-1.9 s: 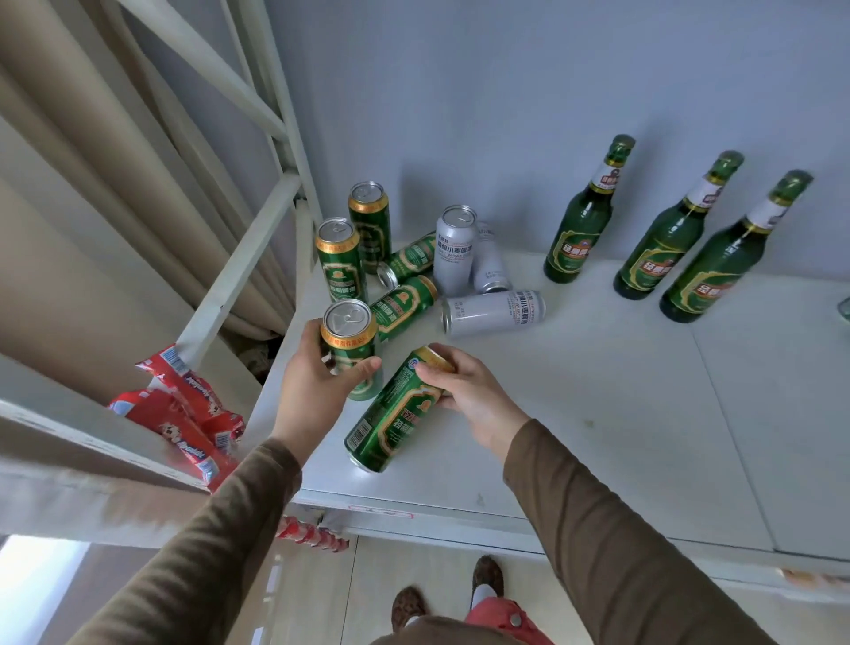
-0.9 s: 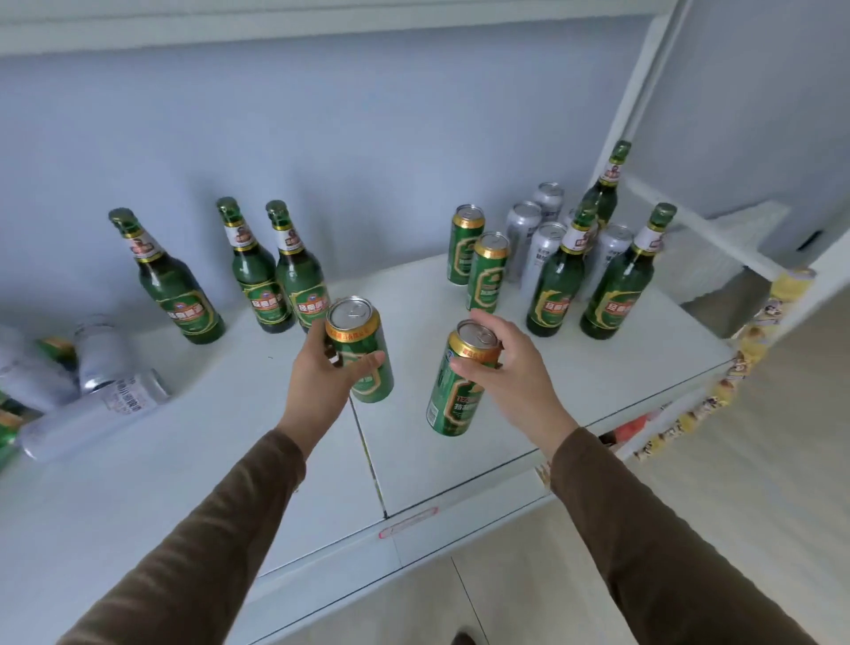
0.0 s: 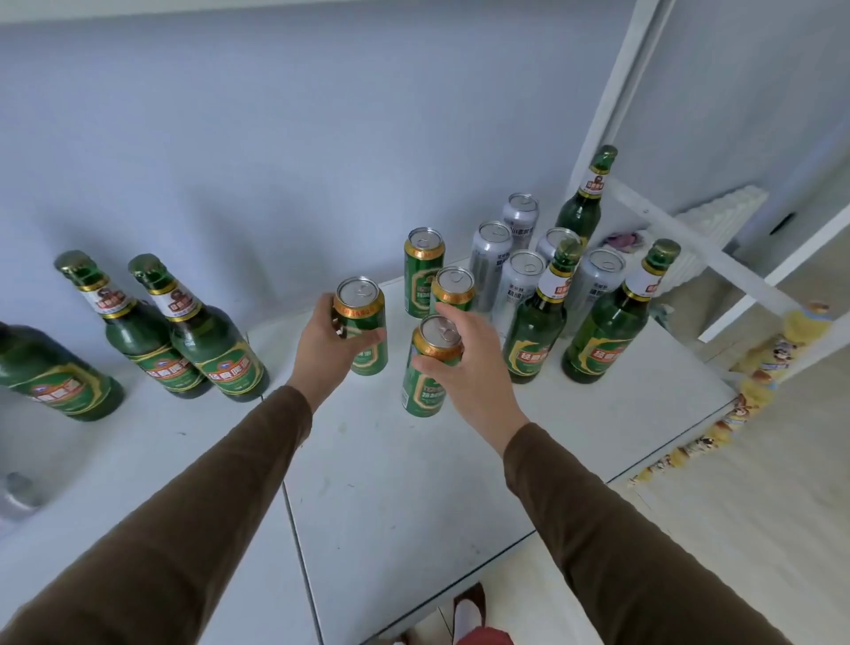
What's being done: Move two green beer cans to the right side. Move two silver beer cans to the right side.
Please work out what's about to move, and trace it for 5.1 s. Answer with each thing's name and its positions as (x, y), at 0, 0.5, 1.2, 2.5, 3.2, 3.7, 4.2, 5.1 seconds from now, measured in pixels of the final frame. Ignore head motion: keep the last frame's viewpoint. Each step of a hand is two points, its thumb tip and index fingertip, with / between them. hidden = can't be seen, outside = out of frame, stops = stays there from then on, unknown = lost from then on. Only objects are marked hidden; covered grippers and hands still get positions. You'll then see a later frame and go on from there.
green beer can: (363, 324) (361, 291) stops
green beer can: (430, 366) (398, 336) stops
silver beer can: outside outside outside outside outside outside outside (424, 458)
silver beer can: (16, 496) (16, 496) (16, 496) (16, 496) outside outside (68, 515) (518, 458)
left hand: (383, 335)/(355, 306) (379, 298)/(354, 275) (358, 308)/(331, 272) outside outside outside outside (458, 472)/(427, 418)
right hand: (417, 360)/(437, 309) (380, 326)/(400, 281) (372, 317)/(389, 274) (20, 509)/(45, 451) outside/(12, 462) outside (5, 533)/(45, 450) (515, 468)/(542, 395)

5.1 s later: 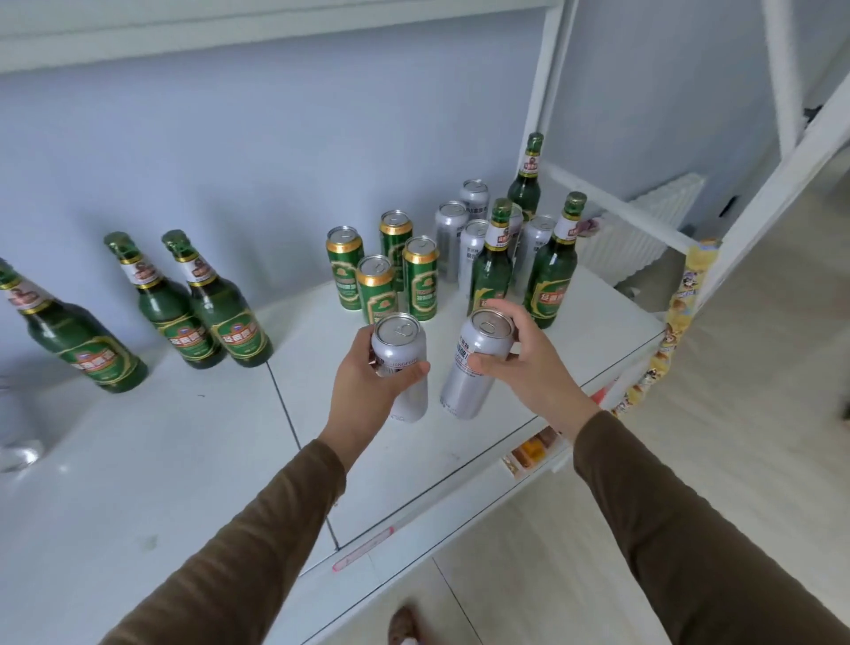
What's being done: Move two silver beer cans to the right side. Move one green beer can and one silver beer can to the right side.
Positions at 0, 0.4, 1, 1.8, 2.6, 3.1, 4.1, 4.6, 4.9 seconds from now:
silver beer can: (401, 366) (494, 329) (593, 297) (584, 304) (589, 319) (589, 319) hidden hidden hidden
silver beer can: (475, 363) (554, 331) (608, 285) (599, 277) (604, 263) (604, 263) hidden hidden hidden
silver beer can: (16, 432) (16, 432) (16, 432) (16, 432) (16, 432) (16, 432) (16, 432) (16, 432) outside
left hand: (426, 367)/(400, 332) (519, 333)/(494, 300) (620, 301)/(588, 275) (611, 304)/(573, 282) (538, 313)/(485, 300) (305, 442)/(256, 414) outside outside outside
right hand: (468, 358)/(485, 305) (549, 323)/(564, 281) (614, 282)/(616, 243) (601, 281)/(599, 240) (581, 256)/(572, 238) (358, 410)/(342, 371) outside outside outside

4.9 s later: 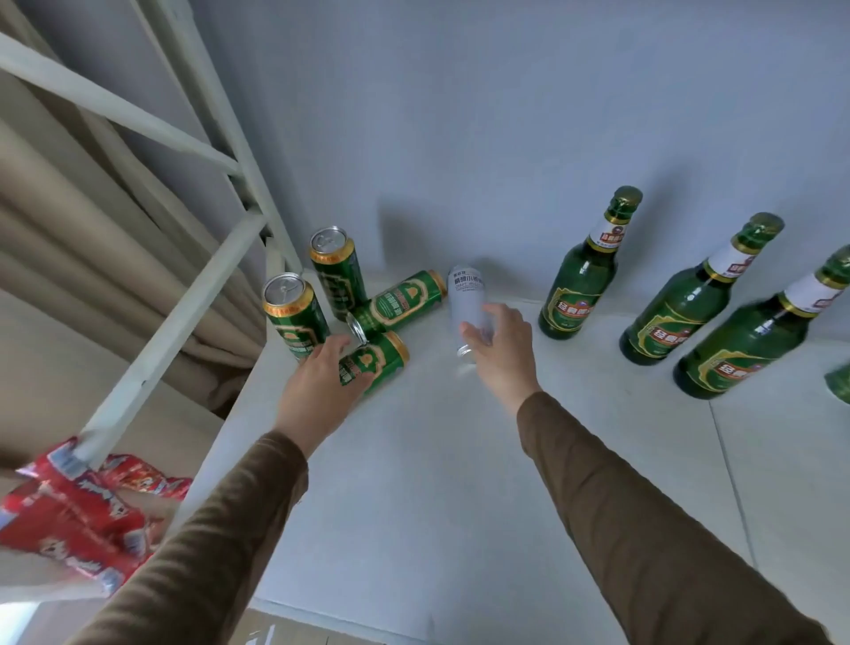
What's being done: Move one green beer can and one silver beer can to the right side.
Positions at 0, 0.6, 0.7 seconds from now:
silver beer can: (469, 307) (473, 320) (478, 323)
left hand: (368, 372)/(349, 342) (394, 398)/(366, 365) (394, 400)/(367, 366)
right hand: (467, 326)/(483, 312) (450, 308)/(478, 325) (457, 319)/(482, 331)

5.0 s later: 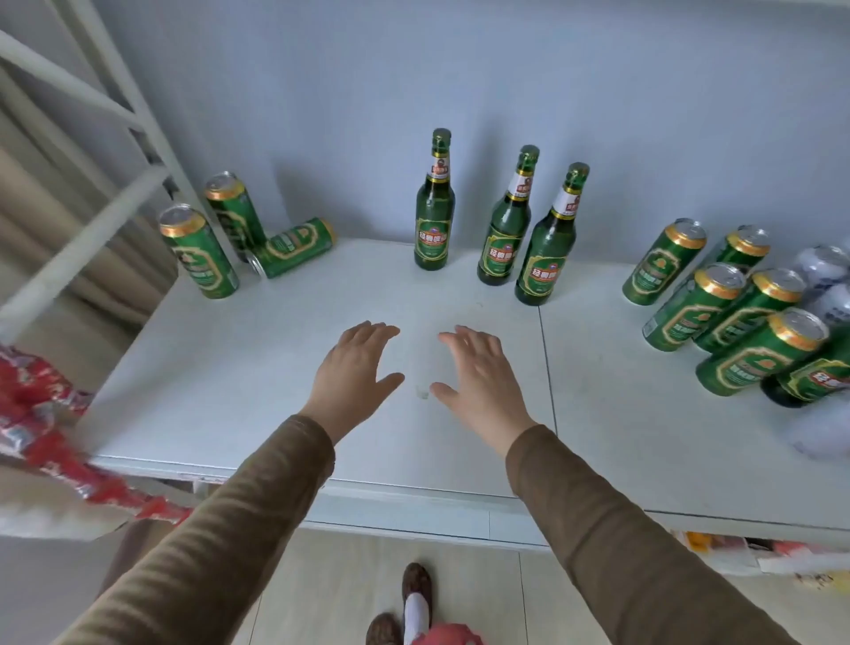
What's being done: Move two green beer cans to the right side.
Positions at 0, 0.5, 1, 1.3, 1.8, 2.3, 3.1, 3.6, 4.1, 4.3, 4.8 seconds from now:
green beer can: (199, 251) (199, 251) (199, 251) (209, 261) (210, 264) (232, 267) (473, 313) (590, 329) (642, 315) (651, 313) (651, 313)
green beer can: (290, 247) (290, 247) (290, 247) (296, 251) (297, 257) (308, 253) (543, 348) (674, 373) (697, 357) (700, 354) (704, 349)
left hand: (399, 375)/(394, 330) (283, 319)/(266, 274) (216, 271)/(152, 217) (226, 257)/(162, 219) (226, 256)/(191, 235) (244, 264)/(218, 244) (498, 328)/(477, 292) (624, 347)/(599, 302) (671, 329)/(645, 298) (679, 328)/(653, 296) (664, 334)/(642, 288)
right hand: (435, 381)/(444, 334) (330, 305)/(345, 270) (305, 224)/(335, 226) (307, 210)/(339, 222) (296, 223)/(319, 236) (295, 236)/(328, 216) (524, 335)/(570, 306) (659, 358)/(707, 331) (682, 349)/(726, 322) (684, 347)/(729, 317) (693, 338)/(745, 294)

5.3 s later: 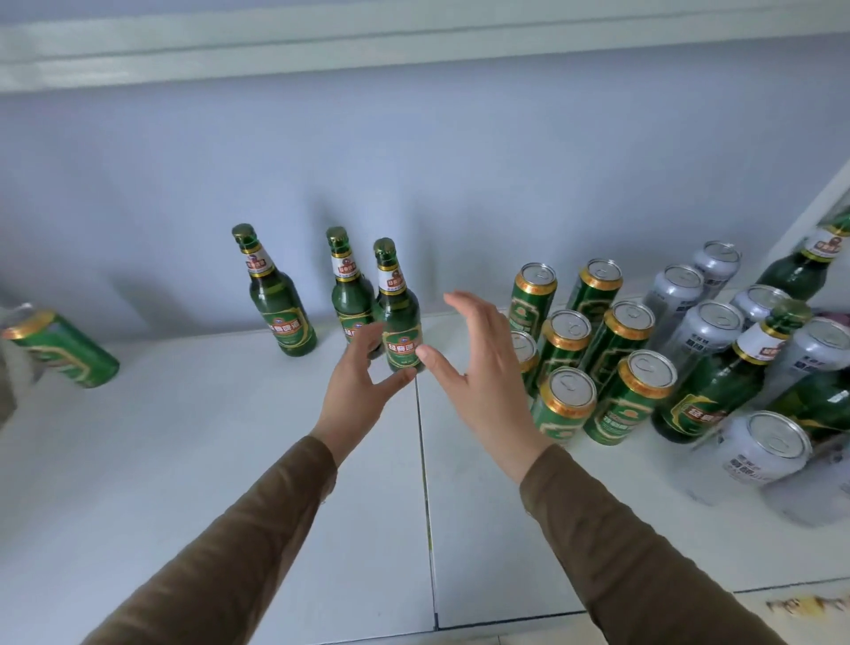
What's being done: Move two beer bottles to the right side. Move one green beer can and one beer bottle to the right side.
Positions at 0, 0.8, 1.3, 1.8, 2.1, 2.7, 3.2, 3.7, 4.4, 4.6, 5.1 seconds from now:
green glass beer bottle: (353, 295) (356, 300) (355, 313) (389, 363) (454, 425) (612, 488) (658, 475) (662, 473) (654, 473) stops
green glass beer bottle: (397, 314) (403, 315) (408, 329) (465, 397) (555, 459) (725, 515) (776, 518) stops
left hand: (413, 371)/(390, 333) (366, 315)/(349, 276) (368, 324)/(351, 290) (405, 386)/(386, 336) (484, 458)/(455, 400) (663, 530)/(619, 458) (713, 505)/(668, 452) (717, 506)/(669, 447) (713, 519)/(654, 441) (697, 529)/(649, 439) (286, 573)/(217, 486)
right hand: (425, 343)/(451, 299) (365, 322)/(404, 283) (374, 332)/(407, 302) (428, 408)/(468, 367) (535, 484)/(567, 430) (715, 545)/(752, 490) (784, 557)/(800, 492) (782, 559)/(796, 486) outside outside (333, 563)/(333, 453)

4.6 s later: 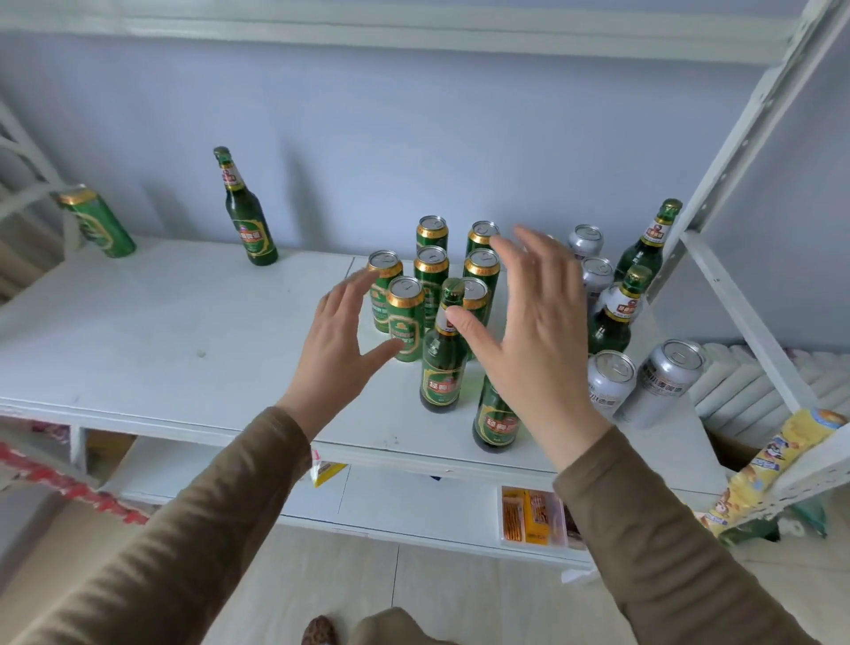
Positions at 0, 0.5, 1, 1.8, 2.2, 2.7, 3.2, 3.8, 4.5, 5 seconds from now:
green beer can: (98, 221) (98, 221) (98, 221) (98, 221) (107, 221) (138, 218) (250, 224) (349, 255) (377, 262) (380, 261)
green glass beer bottle: (247, 215) (247, 215) (247, 215) (247, 215) (250, 211) (251, 213) (277, 250) (342, 308) (360, 332) (366, 337)
left hand: (399, 340)/(374, 273) (159, 312)/(133, 254) (90, 290)/(75, 251) (100, 239)/(64, 211) (121, 224)/(94, 211) (148, 224)/(133, 207) (251, 236)/(249, 215) (354, 269)/(347, 247) (385, 276)/(375, 255) (388, 275)/(378, 255)
right hand: (458, 300)/(501, 245) (176, 298)/(194, 245) (119, 278)/(137, 239) (178, 236)/(202, 229) (219, 215)/(255, 200) (222, 210)/(247, 198) (243, 244)/(273, 232) (307, 301)/(343, 284) (326, 325)/(362, 313) (329, 329)/(375, 315)

